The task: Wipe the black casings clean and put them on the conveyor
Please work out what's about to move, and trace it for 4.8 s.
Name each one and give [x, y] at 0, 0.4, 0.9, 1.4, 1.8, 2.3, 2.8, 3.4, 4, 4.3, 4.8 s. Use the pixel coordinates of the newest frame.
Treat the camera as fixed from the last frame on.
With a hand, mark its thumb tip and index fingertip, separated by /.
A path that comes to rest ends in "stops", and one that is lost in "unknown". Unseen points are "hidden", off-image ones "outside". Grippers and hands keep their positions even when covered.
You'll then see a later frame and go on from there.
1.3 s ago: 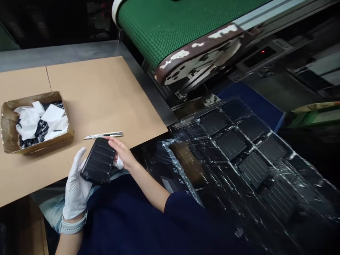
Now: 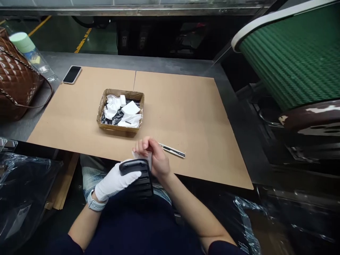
black ribbed casing: [137, 178] [118, 167] [114, 168] [117, 183] [120, 186] [122, 189] [117, 176] [126, 187] [130, 218] [128, 217] [132, 218]
white wiping cloth: [142, 156] [117, 151] [110, 156] hidden hidden hidden hidden hidden hidden hidden hidden
white sponge block: [131, 108] [128, 110] [130, 122] [133, 141] [137, 164] [137, 167] [156, 149] [140, 156] [143, 186] [143, 193] [145, 177]
left hand: [140, 172]/[145, 162] [121, 165]/[121, 159] [119, 167]/[118, 165] [121, 175]/[125, 167] [130, 177]/[130, 176] [132, 182]/[128, 183] [121, 172]/[119, 167] [132, 178]/[131, 173] [138, 211]/[138, 210] [137, 208]/[137, 210] [137, 211]/[137, 206]
right hand: [150, 133]/[145, 147] [123, 114]/[129, 105] unknown

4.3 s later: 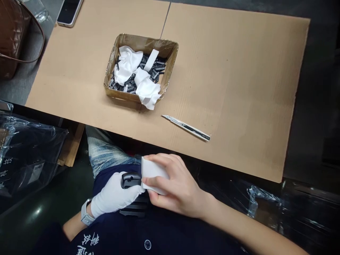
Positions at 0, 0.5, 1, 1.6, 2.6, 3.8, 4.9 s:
black ribbed casing: [134, 191] [137, 193] [134, 190] [132, 188] [132, 187] [129, 188] [122, 164]
white sponge block: [154, 175] [158, 158] [159, 175] [153, 180] [154, 183] [149, 146] [140, 74]
left hand: [145, 186]/[143, 186] [144, 189]/[143, 183] [144, 191]/[138, 190] [141, 185]/[141, 186] [142, 187]/[140, 189] [135, 179]/[136, 174] [125, 151]/[121, 146]
right hand: [151, 177]/[147, 176] [155, 164]/[151, 164] [155, 184]/[151, 178] [150, 183]/[147, 181] [151, 183]/[147, 182] [144, 153]/[143, 146] outside

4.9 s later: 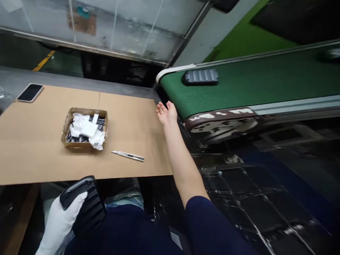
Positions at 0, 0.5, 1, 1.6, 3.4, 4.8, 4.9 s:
black ribbed casing: [85, 204] [86, 198] [86, 193] [93, 199] [99, 176] [103, 196] [103, 197]
black ribbed casing: [200, 77] [200, 77] [205, 75] [134, 111] [129, 126] stops
white wiping cloth: hidden hidden hidden hidden [100, 150] [82, 173] [82, 177]
right hand: [168, 103]/[166, 103] [185, 78]/[184, 76] [194, 70]/[190, 71] [137, 108]/[138, 113] [102, 181]/[93, 162] [91, 177]/[84, 174] [88, 183]/[82, 181]

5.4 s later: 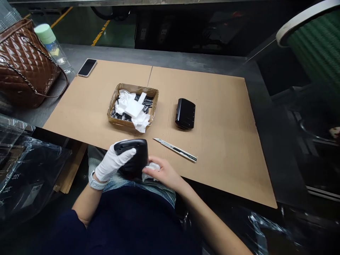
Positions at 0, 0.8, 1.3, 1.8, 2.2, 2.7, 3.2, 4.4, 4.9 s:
black ribbed casing: [133, 157] [158, 144] [156, 142] [156, 139] [148, 142] [146, 142] [126, 130] outside hidden
white wiping cloth: [151, 171] [173, 137] [168, 138] [170, 133] [158, 135] [158, 135] [135, 136] outside hidden
left hand: [135, 149]/[136, 143] [144, 147]/[155, 151] [143, 143]/[147, 148] [142, 143]/[148, 147] [138, 140]/[145, 142] [141, 142]/[144, 143] unknown
right hand: [142, 169]/[142, 165] [169, 119]/[164, 128] [165, 120]/[159, 133] [167, 117]/[159, 125] [151, 122]/[146, 126] [153, 123]/[151, 128] [131, 129]/[131, 132] outside unknown

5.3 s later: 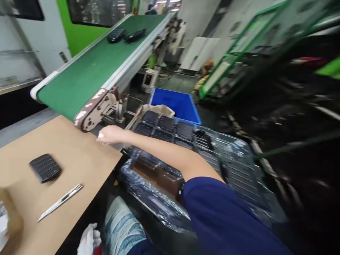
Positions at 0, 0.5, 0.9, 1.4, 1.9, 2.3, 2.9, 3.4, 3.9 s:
black ribbed casing: [45, 168] [43, 169] [42, 168] [37, 196] outside outside outside outside outside
white wiping cloth: [101, 136] [55, 171] [51, 175] [63, 213] outside outside outside hidden hidden
left hand: [92, 225]/[98, 227] outside outside outside unknown
right hand: [102, 138]/[106, 137] [44, 184]/[50, 161] [41, 186]/[48, 165] [51, 193]/[61, 197] outside outside outside outside outside

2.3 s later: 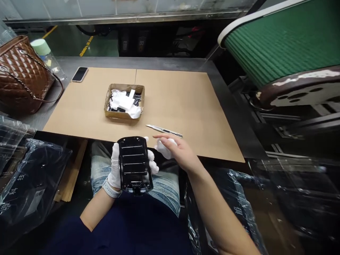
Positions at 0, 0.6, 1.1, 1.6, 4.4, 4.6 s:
black ribbed casing: [135, 164] [142, 184] [141, 142] [129, 143] hidden hidden
white wiping cloth: [165, 147] [154, 164] hidden hidden hidden hidden
silver utility knife: [165, 130] [165, 130] [165, 130] [165, 130] [170, 132] [173, 134]
left hand: [116, 143]/[145, 142] [141, 161]/[162, 173] [141, 147]/[149, 151] [121, 134]/[130, 129] unknown
right hand: [157, 138]/[151, 140] [147, 173]/[144, 170] [151, 140]/[145, 137] [135, 152]/[138, 140] [164, 133]/[162, 130] [174, 133]/[171, 124]

